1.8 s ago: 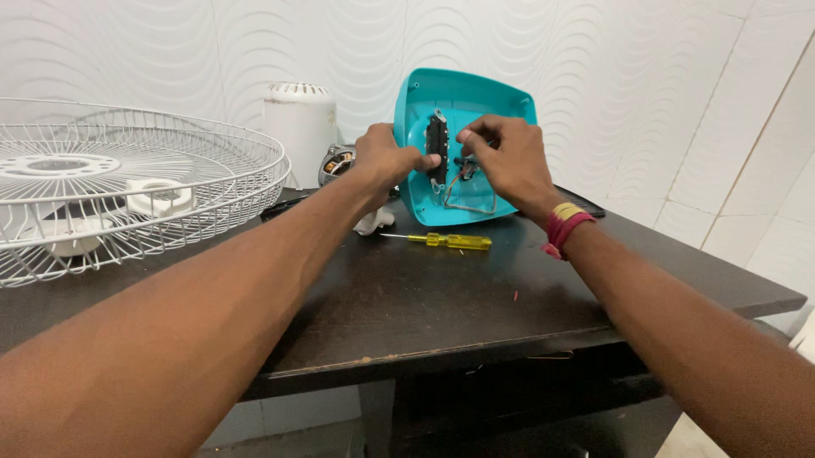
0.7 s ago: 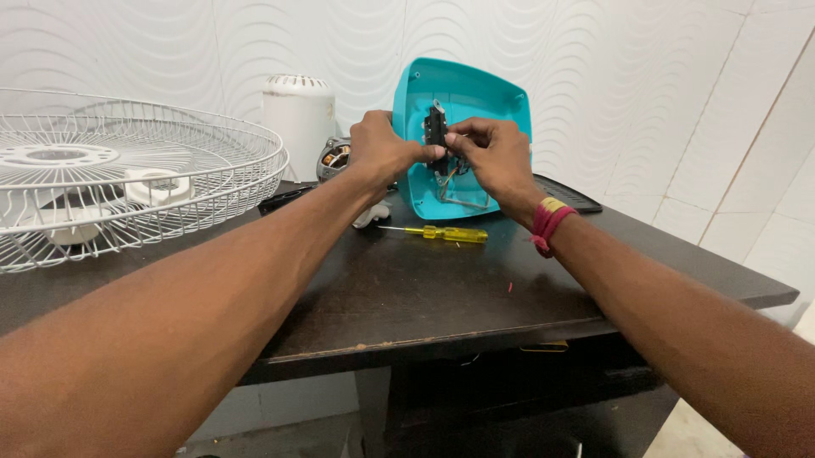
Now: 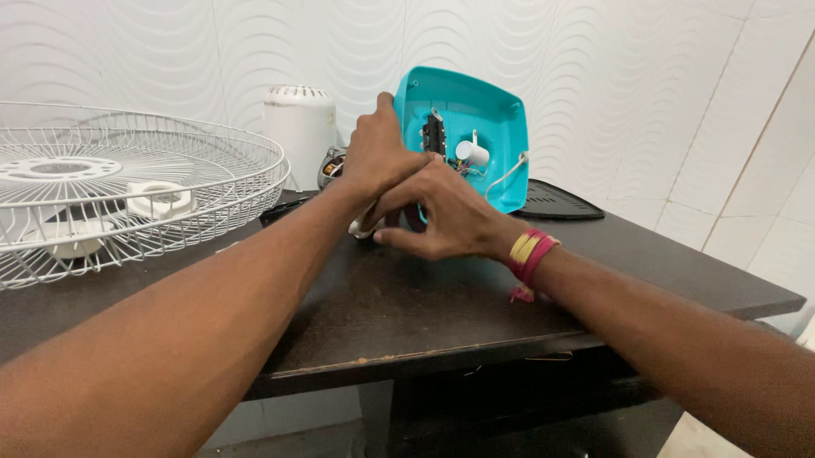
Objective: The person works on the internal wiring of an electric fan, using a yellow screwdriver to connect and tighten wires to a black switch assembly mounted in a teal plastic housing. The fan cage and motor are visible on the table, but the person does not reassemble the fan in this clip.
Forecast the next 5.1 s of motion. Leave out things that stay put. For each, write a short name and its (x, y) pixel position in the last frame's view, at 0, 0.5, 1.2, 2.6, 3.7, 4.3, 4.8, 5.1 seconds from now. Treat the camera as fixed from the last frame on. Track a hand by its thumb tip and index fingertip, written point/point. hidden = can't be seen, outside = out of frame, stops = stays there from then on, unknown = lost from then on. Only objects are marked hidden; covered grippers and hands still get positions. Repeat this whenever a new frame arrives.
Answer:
teal plastic fan housing: (463, 140) (458, 148) (454, 149) (454, 149) (456, 149) (471, 151) stops
small metal screw: hidden (313, 237) hidden hidden (450, 127) (459, 117) (453, 118) (452, 119)
left hand: (434, 161)/(390, 117) (432, 164)/(391, 125) (412, 120)/(384, 123) (335, 63)/(341, 83) (442, 153)/(399, 126) (449, 158)/(425, 129) (454, 157)/(428, 131) (456, 157)/(427, 129)
right hand: (383, 239)/(374, 229) (334, 265)/(333, 253) (341, 249)/(308, 236) (317, 250)/(319, 241) (454, 124)/(459, 124) (465, 117)/(468, 120) (459, 120)/(465, 119) (458, 119)/(462, 119)

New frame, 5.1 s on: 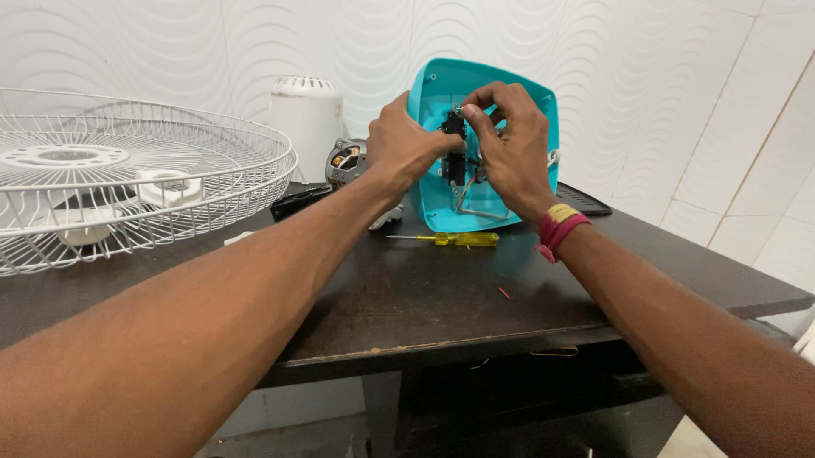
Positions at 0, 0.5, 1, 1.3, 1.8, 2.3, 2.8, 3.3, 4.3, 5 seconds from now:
yellow screwdriver: (453, 239) (453, 239) (453, 239) (453, 239) (453, 239) (453, 239) (483, 188) (512, 136) (498, 122) (491, 109)
small metal screw: (458, 108) (461, 107) hidden hidden hidden (445, 105) hidden hidden (448, 104) (442, 107)
left hand: (462, 147)/(433, 119) (467, 149)/(438, 122) (472, 140)/(440, 119) (474, 138)/(438, 115) (471, 149)/(440, 119) (452, 147)/(426, 116) (441, 114)/(421, 115) (447, 108)/(418, 112) (448, 111)/(415, 110) (448, 120)/(419, 109)
right hand: (465, 108)/(469, 108) (467, 103)/(473, 106) (462, 100)/(471, 105) (460, 99)/(471, 110) (466, 91)/(482, 129) (456, 161)/(467, 168) (438, 230)/(438, 221) (498, 129)/(516, 122) (492, 114)/(496, 116) (493, 91)/(503, 103)

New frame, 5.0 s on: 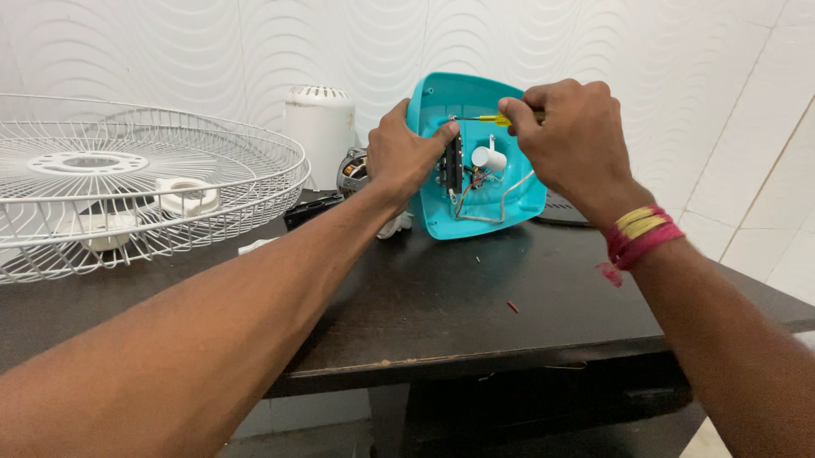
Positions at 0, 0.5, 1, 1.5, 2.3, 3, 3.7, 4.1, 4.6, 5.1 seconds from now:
yellow screwdriver: (503, 120) (503, 123) (505, 121) (498, 129) (492, 125) (496, 120) (494, 125) (482, 121) (484, 117) (478, 120)
left hand: (459, 130)/(430, 119) (458, 128)/(423, 117) (460, 129)/(431, 118) (458, 128)/(426, 117) (453, 127)/(424, 118) (453, 129)/(424, 120) (454, 130)/(427, 124) (457, 147)/(423, 122) (457, 145)/(416, 115) (455, 149)/(410, 116)
right hand: (504, 103)/(515, 114) (508, 121)/(527, 134) (509, 112)/(527, 133) (499, 116)/(512, 145) (494, 108)/(509, 134) (487, 113)/(504, 120) (487, 136)/(500, 121) (483, 116)/(501, 146) (491, 104)/(511, 128) (479, 123)/(495, 124)

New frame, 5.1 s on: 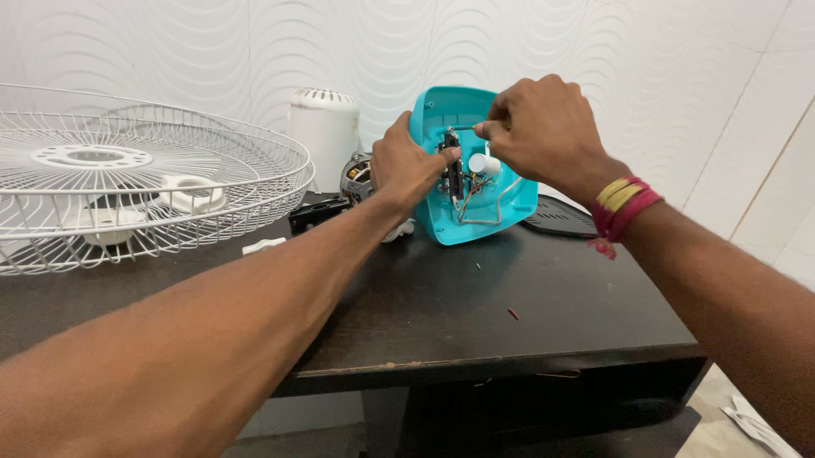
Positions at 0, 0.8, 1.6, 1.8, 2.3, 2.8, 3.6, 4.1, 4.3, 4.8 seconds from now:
teal plastic fan housing: (475, 163) (474, 161) (479, 160) (493, 164) stops
yellow screwdriver: (483, 129) (534, 170) (493, 224) (485, 234) (479, 268) (510, 274) stops
small metal screw: (451, 129) (471, 131) stops
small metal screw: hidden hidden hidden hidden hidden (348, 247) (459, 181) (475, 199) (473, 199) (476, 205)
left hand: (458, 155)/(415, 122) (460, 159)/(420, 128) (448, 172)/(422, 131) (428, 130)/(402, 109) (373, 146)/(369, 139) (384, 140)/(381, 139) (401, 151)/(396, 144) (460, 174)/(418, 143) (459, 179)/(422, 143) (463, 191)/(430, 157)
right hand: (483, 131)/(498, 132) (516, 128)/(517, 165) (464, 242)/(466, 232) (453, 248)/(456, 238) (449, 269)/(447, 254) (361, 245)/(364, 239) (469, 162)/(467, 169) (484, 201)/(485, 194) (484, 205)/(483, 192) (476, 206)/(481, 198)

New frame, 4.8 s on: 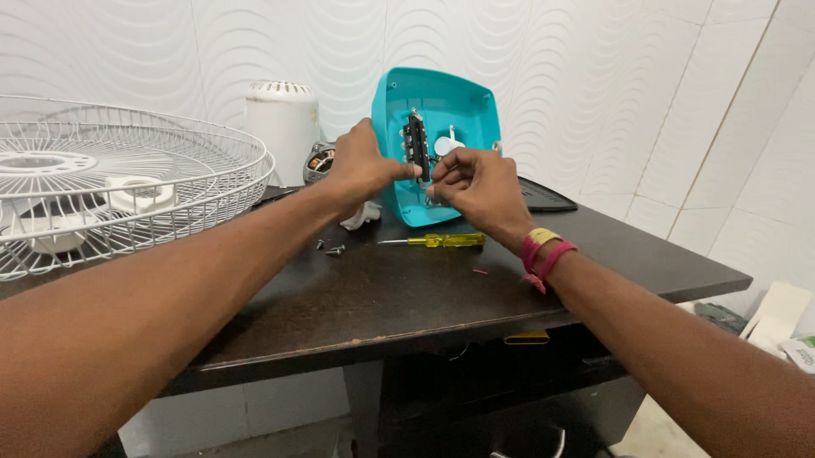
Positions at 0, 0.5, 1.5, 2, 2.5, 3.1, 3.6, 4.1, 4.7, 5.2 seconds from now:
small metal screw: (430, 187) (421, 183) (418, 183) (410, 185) (399, 184) (400, 183) (401, 183) hidden hidden (408, 185)
left hand: (418, 175)/(383, 143) (416, 176)/(378, 145) (412, 176)/(382, 139) (397, 172)/(380, 142) (375, 166)/(365, 138) (376, 168)/(365, 140) (379, 165)/(375, 139) (391, 172)/(372, 143) (403, 176)/(365, 144) (403, 174)/(369, 144)
right hand: (430, 188)/(434, 180) (424, 186)/(426, 184) (422, 190)/(428, 190) (406, 195)/(430, 196) (401, 191)/(411, 185) (394, 188)/(407, 189) (400, 193)/(417, 187) (397, 184)/(414, 188) (408, 185)/(418, 187) (408, 193)/(423, 185)

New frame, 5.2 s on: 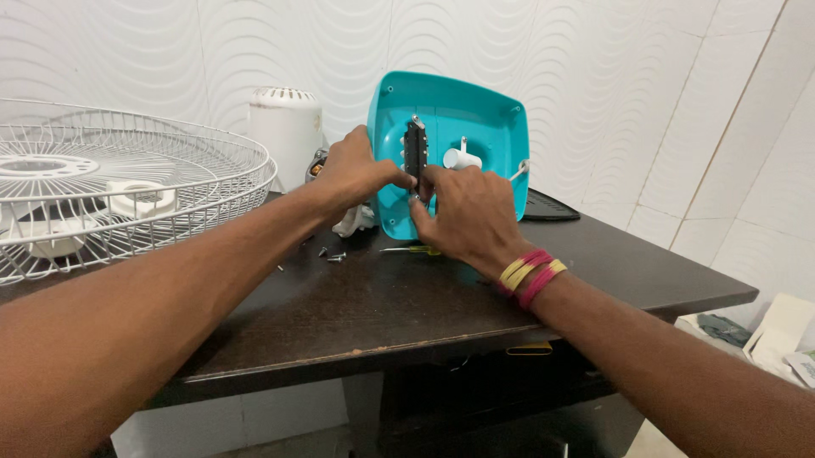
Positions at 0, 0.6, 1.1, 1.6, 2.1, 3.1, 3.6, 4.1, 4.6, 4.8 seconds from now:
yellow screwdriver: (430, 251) (430, 251) (430, 251) (430, 251) (431, 250) (479, 186) (475, 198) (469, 198) (470, 198) (465, 193)
left hand: (409, 183)/(375, 153) (410, 169)/(377, 155) (411, 176)/(375, 155) (405, 196)/(374, 149) (413, 201)/(378, 149) (413, 206)/(378, 151) (413, 205)/(377, 151) (410, 198)/(378, 149) stops
right hand: (414, 203)/(429, 195) (412, 200)/(427, 188) (415, 197)/(429, 204) (416, 199)/(427, 207) (429, 238)/(436, 224) (470, 191)/(464, 178) (463, 188)/(470, 188) (452, 193)/(459, 186) (445, 190)/(468, 189) (463, 191)/(484, 167)

